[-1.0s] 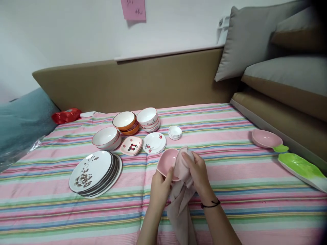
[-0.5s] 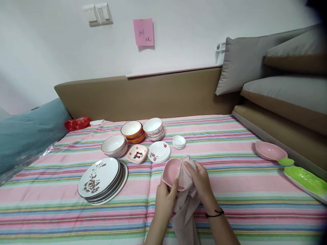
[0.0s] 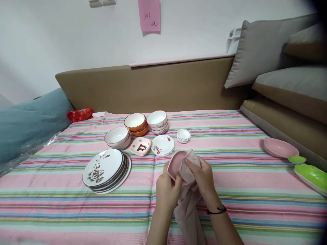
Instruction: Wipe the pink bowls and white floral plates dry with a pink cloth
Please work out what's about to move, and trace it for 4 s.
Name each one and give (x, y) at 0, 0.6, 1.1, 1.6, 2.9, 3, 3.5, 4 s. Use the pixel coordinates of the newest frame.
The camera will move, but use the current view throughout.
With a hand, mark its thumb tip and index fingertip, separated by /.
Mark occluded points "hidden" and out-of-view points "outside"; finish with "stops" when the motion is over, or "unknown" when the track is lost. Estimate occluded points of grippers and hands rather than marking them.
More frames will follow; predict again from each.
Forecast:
left hand: (178, 172)/(177, 174) (172, 171)/(172, 174) (175, 173)/(175, 176) (172, 171)/(171, 176) (170, 170)/(170, 175) stops
right hand: (186, 159)/(189, 163) (186, 160)/(193, 169) (194, 158)/(199, 169) (192, 159)/(199, 169) (191, 160)/(196, 167) (191, 159)/(197, 168) (193, 159)/(201, 170) (191, 160)/(197, 169)

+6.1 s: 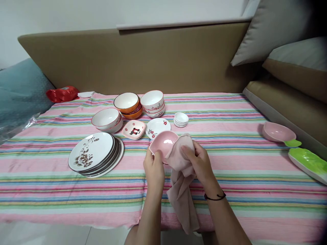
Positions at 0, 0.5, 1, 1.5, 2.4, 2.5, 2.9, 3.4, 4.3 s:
small pink bowl with green leaf handle: (165, 146) (170, 148) (174, 155) (167, 149) (171, 148) (172, 148) (170, 150) (168, 148) (162, 147)
pink cloth: (181, 177) (183, 177) (184, 183) (181, 178) (182, 178) (182, 177) (183, 178) (181, 179) (180, 177)
left hand: (159, 151)/(161, 150) (166, 154)/(167, 153) (166, 157)/(170, 155) (161, 153)/(163, 155) (163, 150)/(166, 149) (163, 150)/(167, 148) (162, 150)/(165, 151) (159, 151)/(163, 154) (155, 150)/(158, 156)
right hand: (183, 147)/(183, 147) (188, 144)/(189, 149) (195, 142)/(203, 156) (181, 147)/(186, 148) (189, 143)/(192, 153) (192, 142)/(195, 154) (190, 142)/(193, 140) (183, 145)/(184, 151) (176, 150)/(179, 144)

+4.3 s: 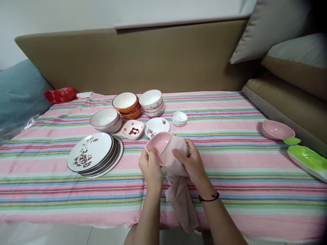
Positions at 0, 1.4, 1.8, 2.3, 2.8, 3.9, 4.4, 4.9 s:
small pink bowl with green leaf handle: (160, 146) (166, 151) (167, 152) (164, 149) (162, 149) (165, 150) (159, 147) (158, 147)
right hand: (174, 149)/(178, 143) (184, 144)/(187, 152) (187, 143)/(187, 150) (181, 146)/(181, 141) (179, 147)/(184, 155) (181, 147)/(183, 139) (177, 149)/(180, 152) (175, 152)/(177, 151)

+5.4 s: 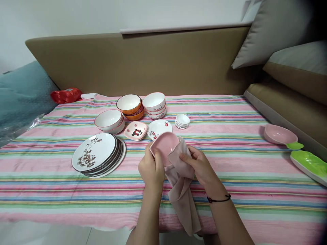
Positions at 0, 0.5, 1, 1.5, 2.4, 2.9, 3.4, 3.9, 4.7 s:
small pink bowl with green leaf handle: (165, 148) (165, 147) (165, 149) (164, 148) (167, 147) (173, 157) (163, 150) (174, 159) (162, 147)
left hand: (154, 151)/(155, 146) (155, 150)/(155, 144) (153, 151)/(155, 145) (153, 150)/(155, 146) (157, 152)/(160, 149) (162, 154)/(167, 153) (153, 152)/(157, 156) (162, 154)/(165, 157) (154, 150)/(155, 154)
right hand: (179, 154)/(179, 150) (182, 150)/(182, 153) (180, 153)/(179, 149) (181, 151)/(181, 148) (188, 146)/(187, 152) (190, 144)/(193, 154) (181, 148)/(187, 157) (190, 145)/(195, 156) (179, 149)/(185, 158)

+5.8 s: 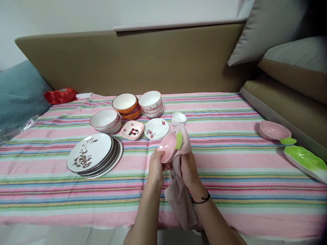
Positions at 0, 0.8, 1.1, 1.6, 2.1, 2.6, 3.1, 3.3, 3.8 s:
small pink bowl with green leaf handle: (168, 147) (174, 145) (172, 145) (175, 146) (174, 147) (172, 146) (169, 146) (167, 145) (170, 148)
left hand: (166, 152)/(164, 155) (169, 150)/(166, 149) (166, 147)/(161, 144) (172, 153)/(167, 156) (163, 144)/(163, 155) (172, 143)/(178, 142) (161, 141)/(165, 141) (158, 139)/(162, 138) (170, 143)/(175, 148)
right hand: (176, 147)/(171, 140) (188, 143)/(183, 149) (190, 141)/(188, 153) unknown

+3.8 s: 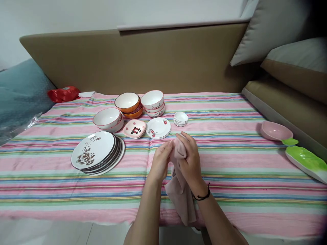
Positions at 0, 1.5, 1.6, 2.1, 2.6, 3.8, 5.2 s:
left hand: (173, 142)/(177, 146) (173, 143)/(178, 144) (175, 144)/(180, 143) (176, 145)/(182, 144) (155, 140)/(162, 136) (166, 141)/(170, 140) (182, 151)/(180, 145)
right hand: (178, 149)/(175, 135) (186, 142)/(186, 133) (192, 141)/(188, 132) (186, 141)/(186, 133) (187, 141)/(184, 132) (170, 149)/(170, 135) (193, 139)/(193, 132)

